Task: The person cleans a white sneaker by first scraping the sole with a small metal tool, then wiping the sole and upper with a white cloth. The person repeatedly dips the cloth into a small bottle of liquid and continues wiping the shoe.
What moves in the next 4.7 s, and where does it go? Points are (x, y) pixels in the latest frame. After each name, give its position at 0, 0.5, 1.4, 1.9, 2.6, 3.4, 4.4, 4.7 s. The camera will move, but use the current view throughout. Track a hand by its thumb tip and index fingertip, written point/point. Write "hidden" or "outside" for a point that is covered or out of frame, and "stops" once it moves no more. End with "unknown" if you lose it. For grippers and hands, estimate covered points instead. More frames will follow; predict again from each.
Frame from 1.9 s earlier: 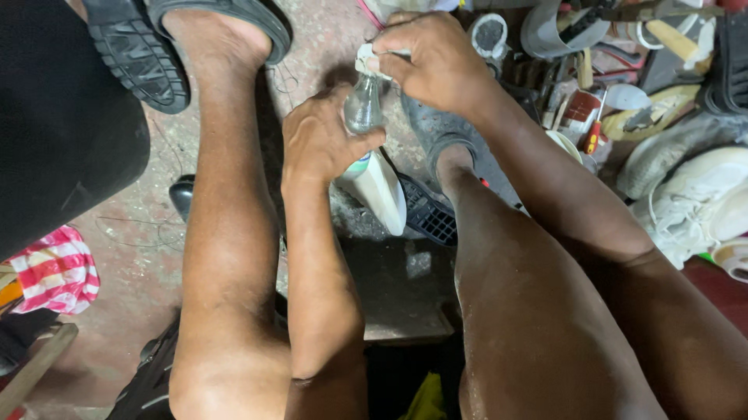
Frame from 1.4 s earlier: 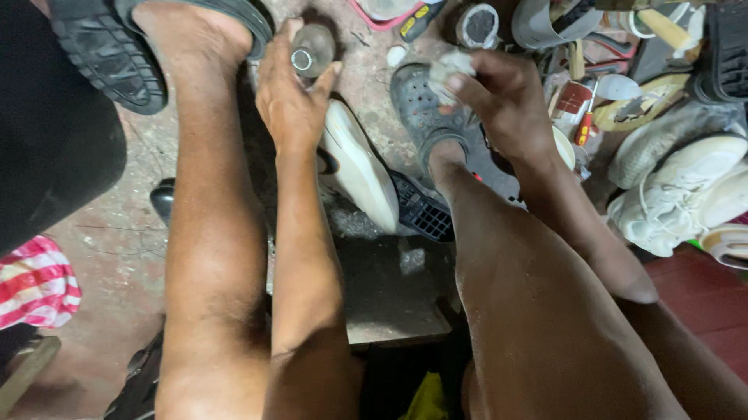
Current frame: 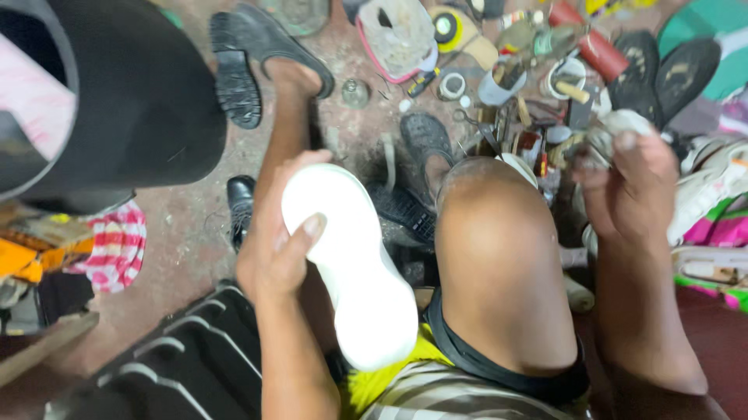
white sneaker: (353, 264) outside outside outside outside outside outside outside
small white cloth: (616, 134) (407, 338) (374, 338) (385, 371) (395, 337) (376, 378) (387, 387) (403, 346)
left hand: (323, 224)/(324, 162) (310, 356)/(350, 304) (330, 352)/(355, 307) (335, 355)/(361, 306) (334, 369)/(370, 316) (345, 376)/(377, 318) (344, 372)/(378, 316) (354, 371)/(375, 317)
right hand: (621, 142)/(604, 137) (393, 347)/(397, 326) (399, 337)/(370, 338) (408, 363)/(378, 363) (405, 348)/(398, 332) (411, 370)/(385, 364) (404, 382)/(385, 376) (411, 366)/(412, 345)

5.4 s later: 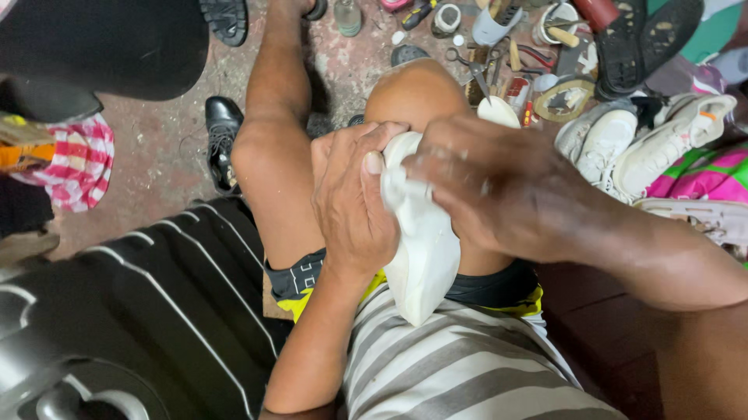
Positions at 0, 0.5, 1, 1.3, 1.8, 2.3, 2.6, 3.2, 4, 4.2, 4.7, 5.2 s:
white sneaker: (421, 229) (423, 225) (426, 228) (421, 229) (418, 228) (400, 228) (394, 231) (390, 232) (396, 227) (400, 231) (396, 232) (395, 223)
small white cloth: (404, 182) (464, 113) (392, 199) (489, 113) (426, 174) (447, 217) (416, 193) (412, 249) (377, 249) (398, 168) (386, 202) (370, 247)
left hand: (370, 152)/(394, 125) (370, 157)/(398, 129) (369, 154)/(402, 126) (356, 171)/(402, 136) (353, 172)/(398, 135) (344, 209)/(381, 151) (332, 206)/(375, 152) (310, 187)/(373, 147) (317, 173)/(380, 143) (317, 179)/(378, 143) (313, 178)/(376, 144) (313, 172)/(378, 139)
right hand: (434, 189)/(411, 156) (449, 143)/(444, 107) (426, 207)/(405, 177) (465, 150)/(484, 111) (451, 171)/(422, 149) (437, 214)/(435, 189) (440, 206)/(418, 173) (428, 234)/(407, 219) (404, 246)/(379, 229) (424, 193)/(401, 166) (415, 211)/(388, 191) (402, 249)/(374, 231)

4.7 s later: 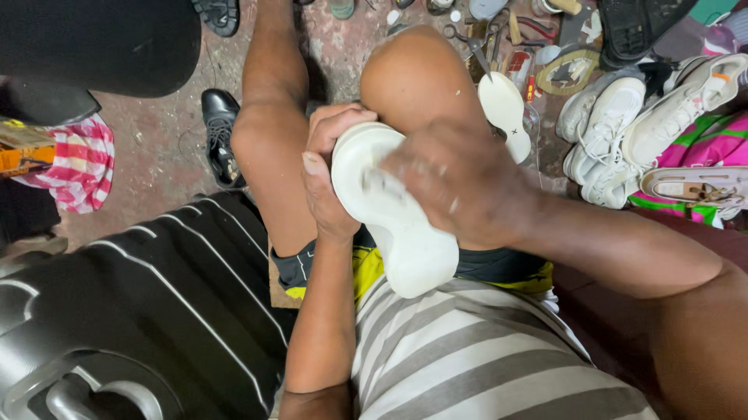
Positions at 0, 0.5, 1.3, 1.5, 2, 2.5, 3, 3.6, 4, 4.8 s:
white sneaker: (393, 210) (389, 201) (387, 212) (373, 210) (369, 216) (387, 222) (384, 214) (382, 203) (383, 195) (389, 104)
small white cloth: (381, 181) (367, 227) (366, 187) (387, 235) (427, 185) (370, 166) (380, 219) (413, 218) (422, 208) outside
left hand: (305, 157)/(369, 123) (305, 151)/(371, 117) (301, 153)/(367, 119) (315, 183)/(356, 120) (301, 199)/(347, 153) (310, 189)/(382, 141) (289, 185)/(387, 135) (334, 175)/(369, 130) (333, 133)/(350, 111) (389, 49)/(362, 52)
right hand: (411, 189)/(383, 169) (400, 228)/(370, 210) (405, 196)/(371, 173) (414, 221)/(392, 203) (427, 202)/(425, 186) (399, 173)/(378, 146) (402, 217)/(372, 200) (429, 214)/(406, 205) (438, 212)/(420, 198) outside

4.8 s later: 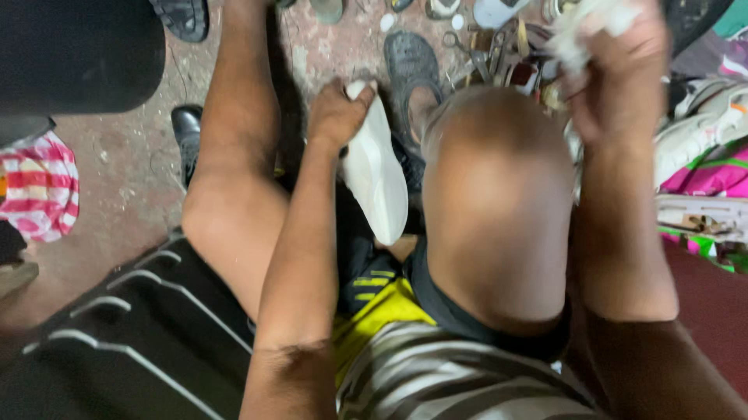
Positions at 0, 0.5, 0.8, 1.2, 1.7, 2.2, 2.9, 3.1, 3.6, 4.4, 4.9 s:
white sneaker: (374, 163) (349, 168) (342, 159) stops
small white cloth: (590, 29) (433, 55) (413, 67) (411, 81) (411, 72) (413, 81) (419, 77) (415, 79) (412, 81) (423, 61) (401, 11)
small clear glass bottle: (328, 9) (328, 9) (328, 9) (328, 9) (328, 9) (328, 9) (328, 9) (328, 9) (328, 9) (328, 25) (367, 58)
left hand: (371, 86)/(341, 84) (362, 124)/(336, 115) (383, 82)/(378, 76) (399, 78)/(396, 64) (394, 75)/(386, 62) (403, 75)/(395, 68) (406, 66)/(401, 59) (403, 68)/(398, 66) (405, 77)/(400, 74) (347, 40)/(316, 12) (374, 74)/(362, 39)
right hand: (594, 34)/(608, 6) (445, 52)/(438, 40) (421, 65)/(422, 60) (424, 75)/(424, 68) (406, 74)/(402, 60) (411, 62)/(400, 66) (415, 67)/(414, 72) (411, 69)/(408, 72) (405, 77)/(399, 77) (417, 56)/(415, 57) (392, 13)/(392, 11)

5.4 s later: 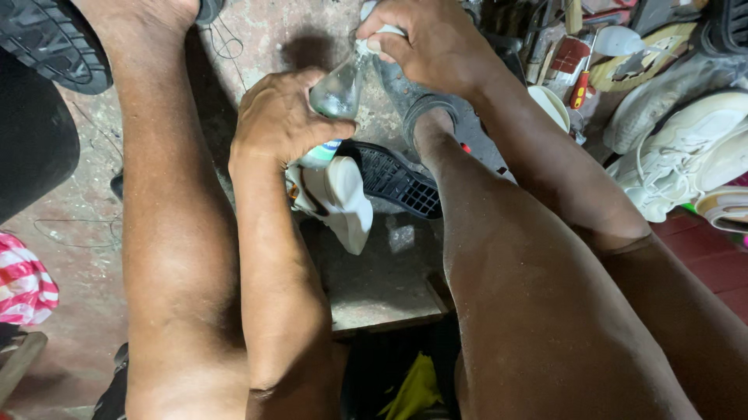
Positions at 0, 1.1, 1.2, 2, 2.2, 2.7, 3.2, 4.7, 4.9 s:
white sneaker: (339, 201) (339, 201) (339, 201) (359, 183) (365, 211) outside outside outside outside
small white cloth: (376, 41) (380, 37) (393, 59) (651, 122) outside outside outside outside outside
small clear glass bottle: (330, 107) (290, 33) (272, 34) outside stops
left hand: (347, 134)/(327, 86) (310, 56)/(265, 5) (297, 51)/(248, 5) (379, 165)/(334, 116) (372, 210)/(324, 153) outside outside outside outside
right hand: (379, 37)/(364, 30) (375, 49)/(365, 38) (390, 66)/(382, 62) (649, 127)/(648, 106) outside outside outside outside outside

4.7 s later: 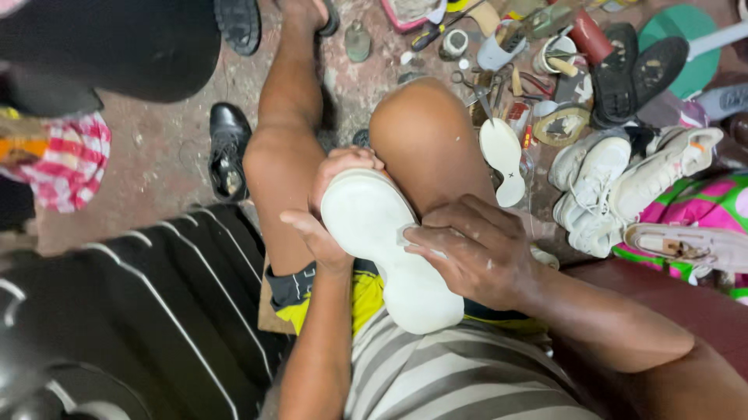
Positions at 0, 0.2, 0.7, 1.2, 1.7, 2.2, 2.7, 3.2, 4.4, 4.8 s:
white sneaker: (390, 250) (400, 244) (395, 249) (402, 265) (386, 277) (396, 278) (405, 279) (420, 283) (455, 248) (442, 244)
small white cloth: (418, 240) (403, 197) (431, 218) (422, 189) (400, 192) (398, 186) (387, 189) (391, 194) (418, 197) (459, 221)
left hand: (279, 220)/(369, 167) (279, 225)/(366, 164) (284, 233)/(373, 173) (340, 249)/(397, 165) (343, 238)/(395, 153) (360, 229)/(401, 144) (366, 225)/(403, 146) (368, 230)/(409, 152) (317, 254)/(403, 173) (300, 252)/(397, 181)
right hand: (406, 240)/(405, 221) (404, 211)/(401, 191) (412, 226)/(410, 206) (410, 202)/(401, 184) (402, 200)/(397, 183) (403, 199)/(397, 176) (414, 212)/(405, 195) (412, 212)/(400, 202) (431, 212)/(418, 186) (446, 228)/(443, 210)

